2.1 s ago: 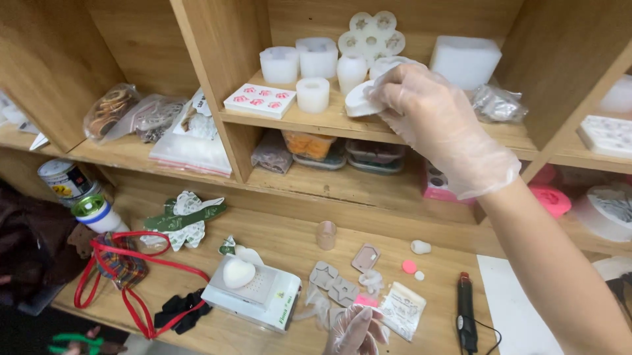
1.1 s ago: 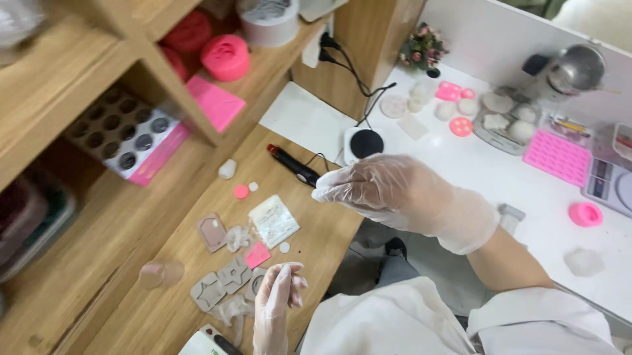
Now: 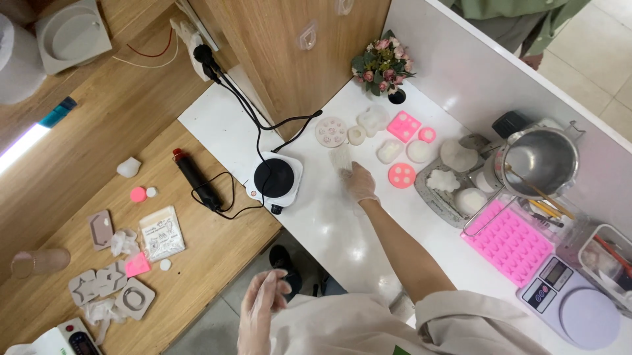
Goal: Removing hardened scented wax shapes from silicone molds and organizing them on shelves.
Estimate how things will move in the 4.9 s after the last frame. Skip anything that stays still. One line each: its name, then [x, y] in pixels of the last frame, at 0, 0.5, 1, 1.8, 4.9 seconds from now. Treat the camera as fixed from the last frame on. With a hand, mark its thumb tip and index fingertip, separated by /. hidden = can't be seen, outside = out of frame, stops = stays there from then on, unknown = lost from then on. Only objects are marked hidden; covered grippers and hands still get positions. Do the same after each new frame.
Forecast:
flat square white mold: [341, 159] [305, 213] [268, 232] hidden hidden
left hand: [269, 277]/[284, 276] [307, 217]/[314, 211] [268, 235]/[271, 223] unknown
right hand: [344, 172]/[350, 169] [329, 225]/[332, 237] [337, 142]/[334, 126] [340, 137]/[334, 118] unknown

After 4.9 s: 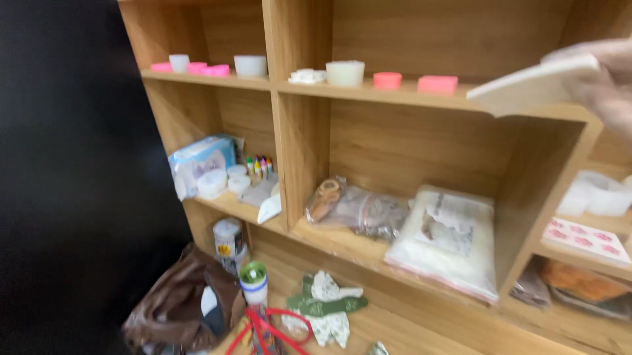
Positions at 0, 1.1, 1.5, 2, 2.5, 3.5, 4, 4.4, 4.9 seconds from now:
flat square white mold: [533, 86] [489, 78] [463, 76] [387, 58] [386, 66] [385, 81] [385, 81] hidden hidden
flat round multi-cavity white mold: hidden hidden hidden hidden [254, 313] [440, 46] [430, 79] [430, 79] hidden
right hand: [569, 76]/[553, 65] [495, 83]/[491, 78] [479, 77]/[479, 68] [402, 50]/[397, 45] [375, 55]/[389, 50] [455, 52]/[459, 44] [469, 81]/[460, 71] [527, 92]/[510, 93] unknown

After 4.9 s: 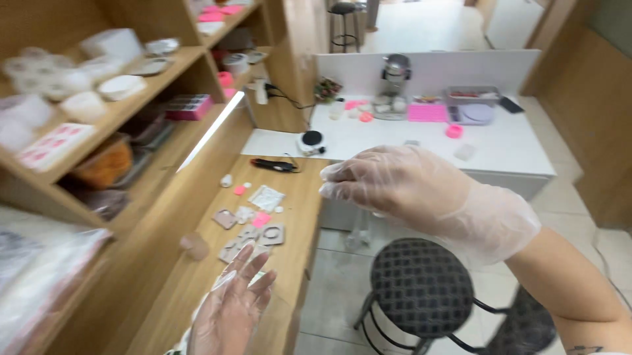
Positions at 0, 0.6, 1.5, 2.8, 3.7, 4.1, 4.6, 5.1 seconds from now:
round pink silicone mold: [454, 131] [454, 131] [454, 131] [494, 110] [493, 120] [433, 129] [413, 129] [413, 129]
left hand: [233, 284]/[252, 250] [497, 253]/[498, 242] [506, 152]/[493, 156] [543, 169]/[522, 173] [497, 116]/[478, 126] [463, 134]/[450, 142] [427, 126]/[420, 136] [415, 121]/[411, 126]
right hand: [357, 193]/[329, 188] outside [547, 125]/[539, 116] [503, 99]/[477, 113] [497, 125]/[486, 108] [436, 133]/[433, 123] [418, 131]/[426, 118] [456, 158]/[468, 148]

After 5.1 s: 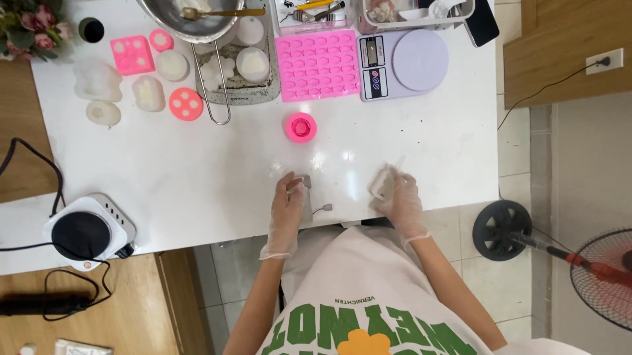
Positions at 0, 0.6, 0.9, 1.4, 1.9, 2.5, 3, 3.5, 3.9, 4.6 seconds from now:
translucent cube-shaped mold: [384, 183] [332, 121] [329, 120] [328, 120] [328, 120] [328, 120] [328, 120] hidden hidden hidden
large irregular translucent mold: [98, 80] [98, 80] [98, 80] [98, 80] [98, 80] [90, 75] [70, 117] [229, 169] [280, 174] [324, 175]
small cylindrical translucent mold: [103, 112] [103, 112] [103, 112] [103, 112] [103, 112] [96, 124] [85, 141] [153, 232] [191, 242] [220, 206]
left hand: [300, 188]/[293, 175] [278, 193]/[272, 182] [264, 212]/[257, 202] [266, 235]/[256, 225] [152, 176]/[120, 166] [113, 104]/[98, 96] [100, 170]/[55, 153] [183, 243]/[50, 221] [219, 258]/[71, 252] [153, 231]/[216, 197]
right hand: [373, 205]/[393, 168] [341, 139]/[331, 104] [336, 137]/[325, 100] [362, 164]/[368, 121] [318, 167]/[326, 129] [311, 198]/[331, 167] [175, 201]/[188, 140] [235, 203]/[261, 149] [289, 207]/[303, 155] [314, 159]/[278, 157]

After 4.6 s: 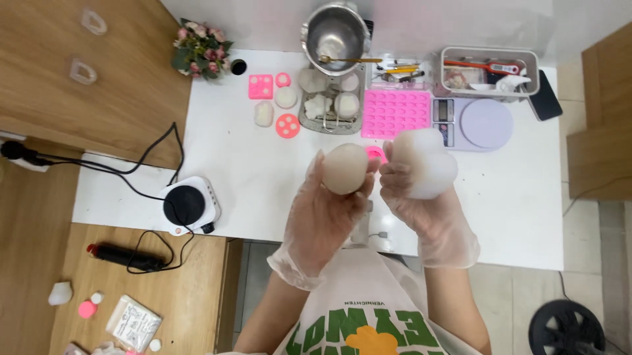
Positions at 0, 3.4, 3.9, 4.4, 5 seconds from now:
large irregular translucent mold: [423, 164] outside hidden hidden hidden
right hand: [416, 151]/[392, 144] outside unknown

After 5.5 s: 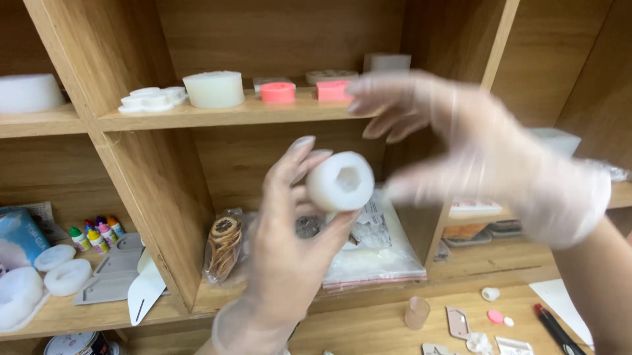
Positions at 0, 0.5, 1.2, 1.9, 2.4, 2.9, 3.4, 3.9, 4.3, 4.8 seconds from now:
small cylindrical translucent mold: [341, 182] [387, 47] [341, 90] hidden hidden hidden hidden hidden hidden hidden
left hand: [356, 212]/[304, 143] [396, 231]/[345, 148] [342, 338]/[321, 262] unknown
right hand: [392, 210]/[357, 94] [394, 54]/[401, 18] [420, 122]/[439, 53] unknown

